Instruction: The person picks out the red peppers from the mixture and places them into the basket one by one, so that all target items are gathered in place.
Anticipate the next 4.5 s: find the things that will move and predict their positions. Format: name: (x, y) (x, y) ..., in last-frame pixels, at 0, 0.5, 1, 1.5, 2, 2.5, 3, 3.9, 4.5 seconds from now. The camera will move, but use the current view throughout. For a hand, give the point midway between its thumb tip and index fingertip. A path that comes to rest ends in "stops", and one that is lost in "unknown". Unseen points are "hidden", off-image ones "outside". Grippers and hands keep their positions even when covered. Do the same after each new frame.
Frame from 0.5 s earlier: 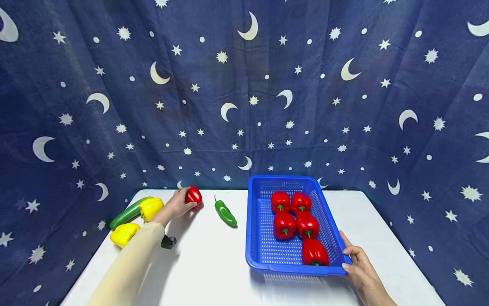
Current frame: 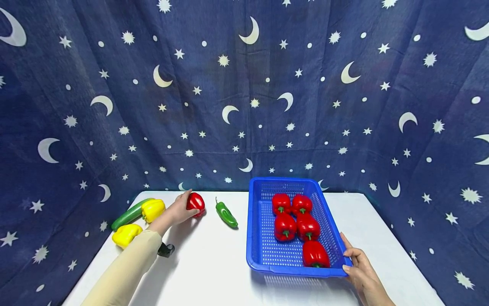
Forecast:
red bell pepper: (196, 204) (197, 206) (197, 206) (199, 206) (198, 207) (198, 208) (198, 207) (199, 202) (219, 192)
left hand: (195, 201) (199, 201) (196, 202) (198, 201) (199, 205) (199, 202) (198, 206) (199, 199) (219, 190)

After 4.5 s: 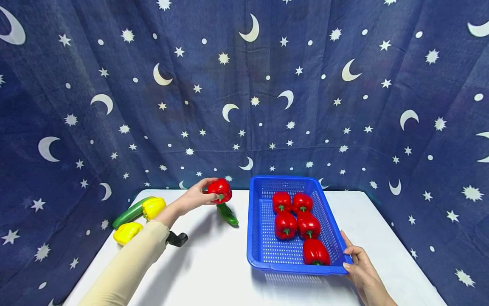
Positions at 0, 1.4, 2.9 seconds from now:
red bell pepper: (219, 190) (279, 229) (291, 252)
left hand: (219, 189) (280, 230) (289, 251)

